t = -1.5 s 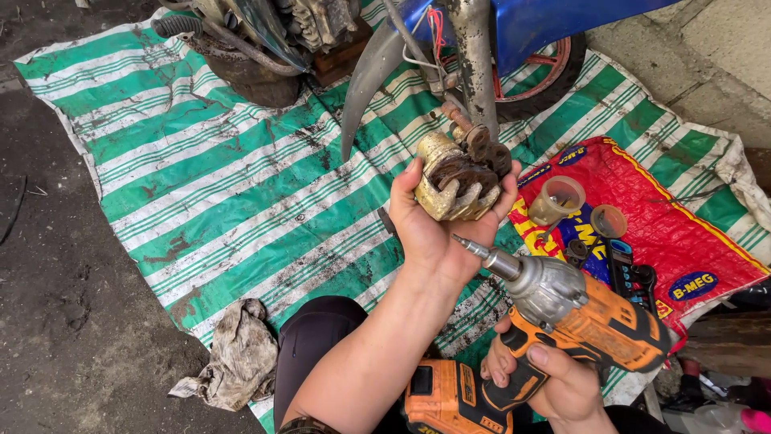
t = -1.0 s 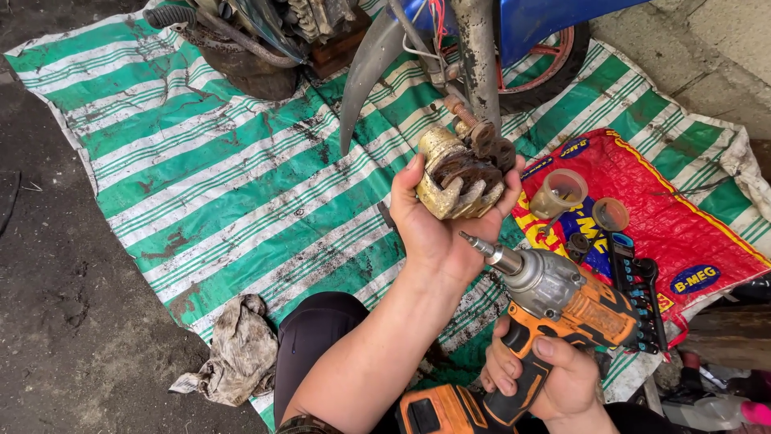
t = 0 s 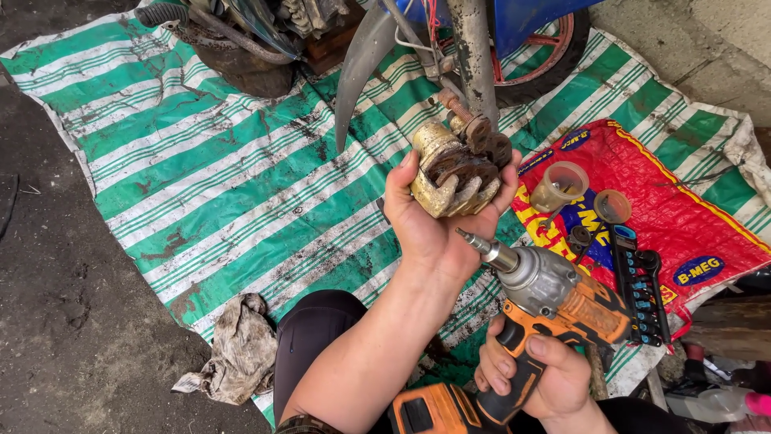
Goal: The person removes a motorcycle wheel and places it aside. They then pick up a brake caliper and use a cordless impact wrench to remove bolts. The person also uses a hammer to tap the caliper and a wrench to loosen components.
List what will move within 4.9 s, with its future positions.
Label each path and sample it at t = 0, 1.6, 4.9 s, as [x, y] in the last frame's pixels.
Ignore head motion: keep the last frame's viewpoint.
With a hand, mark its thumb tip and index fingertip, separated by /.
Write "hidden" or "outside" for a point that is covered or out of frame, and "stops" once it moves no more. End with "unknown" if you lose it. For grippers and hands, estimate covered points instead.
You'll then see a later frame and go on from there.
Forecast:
gold brake caliper: [458, 171] [460, 180] [466, 185]
orange cordless impact wrench: [557, 307] [523, 371] hidden
left hand: [414, 157]/[467, 126] [414, 168]/[478, 134] [424, 164]/[475, 150]
right hand: [536, 341]/[495, 329] [496, 342]/[505, 325] unknown

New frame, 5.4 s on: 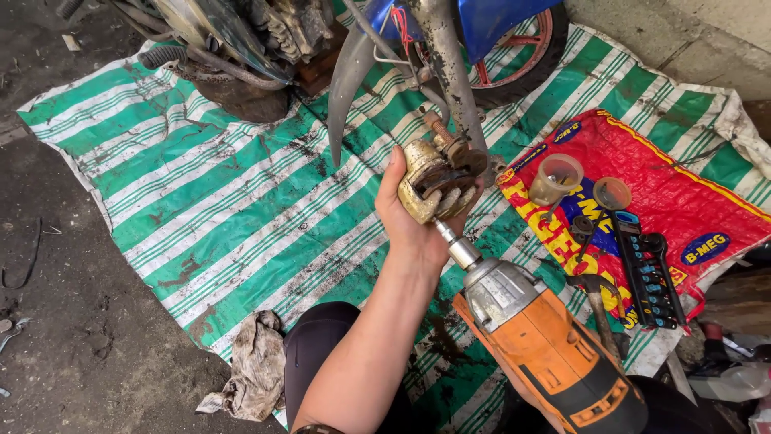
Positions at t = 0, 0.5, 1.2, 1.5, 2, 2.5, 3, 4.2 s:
orange cordless impact wrench: hidden [553, 339] [549, 325] stops
left hand: [388, 143]/[436, 137] [432, 147]/[427, 127] [416, 165]/[427, 144] [415, 164]/[429, 150] [413, 166]/[436, 150] [412, 169]/[430, 147] [410, 170]/[436, 150] [408, 175]/[426, 152]

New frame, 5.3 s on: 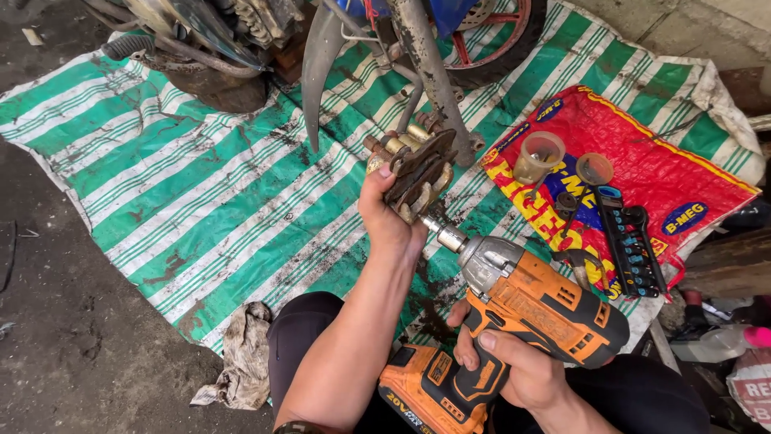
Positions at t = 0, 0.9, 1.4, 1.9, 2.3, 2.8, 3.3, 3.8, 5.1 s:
gold brake caliper: [416, 171] [408, 168] [408, 166] [411, 172] [409, 175] [385, 166] [386, 168] [391, 172] [394, 179]
orange cordless impact wrench: [534, 304] [526, 300] [529, 294] [541, 298] [541, 311] [558, 337] [569, 302] [537, 327] [523, 370]
left hand: [383, 171]/[397, 155] [370, 174]/[386, 150] [372, 164]/[386, 150] [371, 156]/[386, 139] [367, 158]/[384, 138] [355, 148]/[377, 135] [343, 131]/[369, 117] [349, 146]/[368, 131] [349, 154]/[371, 139]
right hand: [488, 339]/[468, 299] [482, 340]/[461, 301] [489, 335]/[470, 285] [508, 340]/[485, 300] [507, 348]/[491, 339] [502, 386]/[491, 323] [550, 349]/[553, 300] [554, 347]/[559, 330] [524, 317]/[529, 330]

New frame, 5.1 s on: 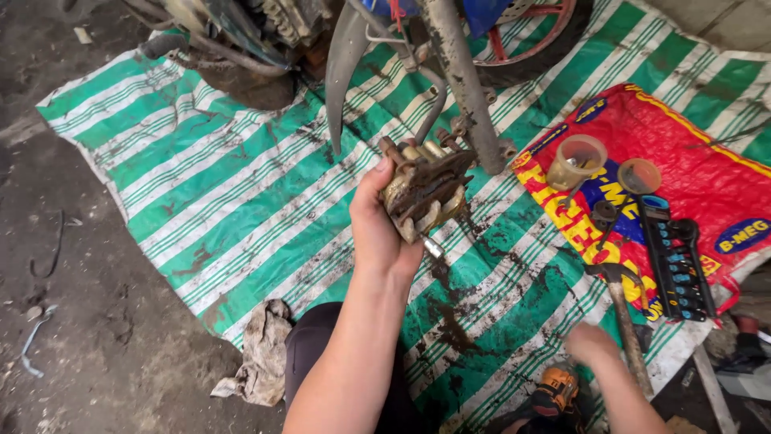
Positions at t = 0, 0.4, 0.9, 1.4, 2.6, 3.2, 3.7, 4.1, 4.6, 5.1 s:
gold brake caliper: [425, 187] [472, 193] [473, 203] [453, 207] [418, 208] [437, 219] [371, 252] [458, 217] [476, 204] [473, 202]
steel open-end wrench: [576, 190] [576, 190] [576, 190] [576, 190] [576, 190] [576, 190] [587, 195] [581, 209] [602, 258] [599, 306]
left hand: [380, 161]/[404, 144] [451, 173]/[451, 147] [458, 187]/[460, 158] [433, 175]/[440, 162] [401, 219]/[401, 193] [431, 242]/[425, 214] [365, 252]/[359, 225] [455, 244]/[436, 189] [452, 184]/[466, 159] [432, 181]/[474, 155]
right hand: [559, 331]/[563, 345] [495, 232]/[469, 260] [478, 253]/[467, 274] [454, 261]/[463, 267] [621, 293]/[615, 298] [585, 239]/[585, 240] [569, 212]/[572, 224] [574, 223]/[570, 227] [603, 259]/[596, 252] [586, 348]/[570, 332]

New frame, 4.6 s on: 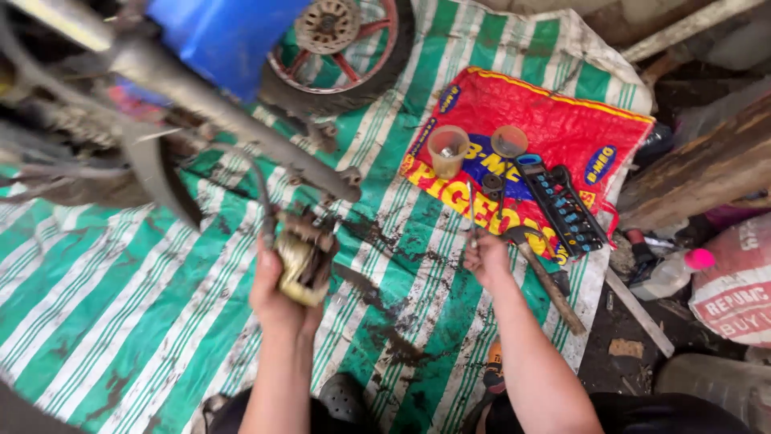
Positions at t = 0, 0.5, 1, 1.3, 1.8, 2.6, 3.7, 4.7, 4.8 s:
gold brake caliper: [304, 257] [305, 254] [281, 272] [242, 277] [244, 282] [247, 285] [258, 274] stops
steel open-end wrench: [473, 236] [443, 301] [412, 348] [369, 362] [357, 308] [352, 333] outside [367, 363] [364, 354]
left hand: [265, 251]/[279, 218] [253, 252]/[290, 209] [261, 297]/[235, 221] [193, 302]/[229, 231] [196, 303]/[228, 240] [198, 306]/[229, 240] [213, 302]/[253, 233] [220, 304]/[237, 237] [219, 307]/[234, 237]
right hand: [477, 235]/[470, 231] [453, 342]/[437, 333] [430, 385]/[413, 375] [401, 389]/[385, 382] [391, 351]/[377, 339] [387, 366]/[371, 358] [377, 413]/[371, 400] [377, 376]/[358, 395] [375, 372]/[354, 381]

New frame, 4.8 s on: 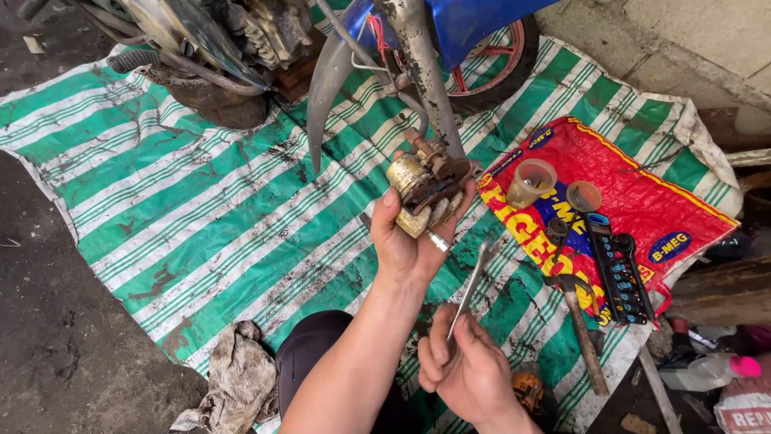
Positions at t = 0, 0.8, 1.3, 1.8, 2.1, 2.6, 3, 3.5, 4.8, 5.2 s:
gold brake caliper: [428, 187] [427, 190] [450, 194] [461, 199] [460, 197] [458, 197] [449, 199] [432, 200] [449, 197] [449, 200]
steel open-end wrench: [469, 293] [458, 277] [584, 365] [486, 273] [513, 302] [496, 293] [501, 287] [505, 280] [579, 399] hidden
left hand: [393, 197]/[413, 152] [390, 195]/[426, 155] [440, 205]/[415, 159] [458, 210]/[423, 162] [460, 210]/[421, 162] [456, 210]/[418, 161] [450, 214]/[415, 165] [408, 206]/[411, 157] [444, 209]/[411, 161] [445, 213]/[413, 165]
right hand: [466, 314]/[444, 314] [439, 308]/[421, 322] [525, 358]/[516, 351] [479, 305]/[468, 298] [476, 317]/[463, 312] [466, 310]/[458, 305] [464, 310]/[457, 306] [485, 286]/[471, 289] [508, 349]/[507, 346] [465, 307]/[459, 303]

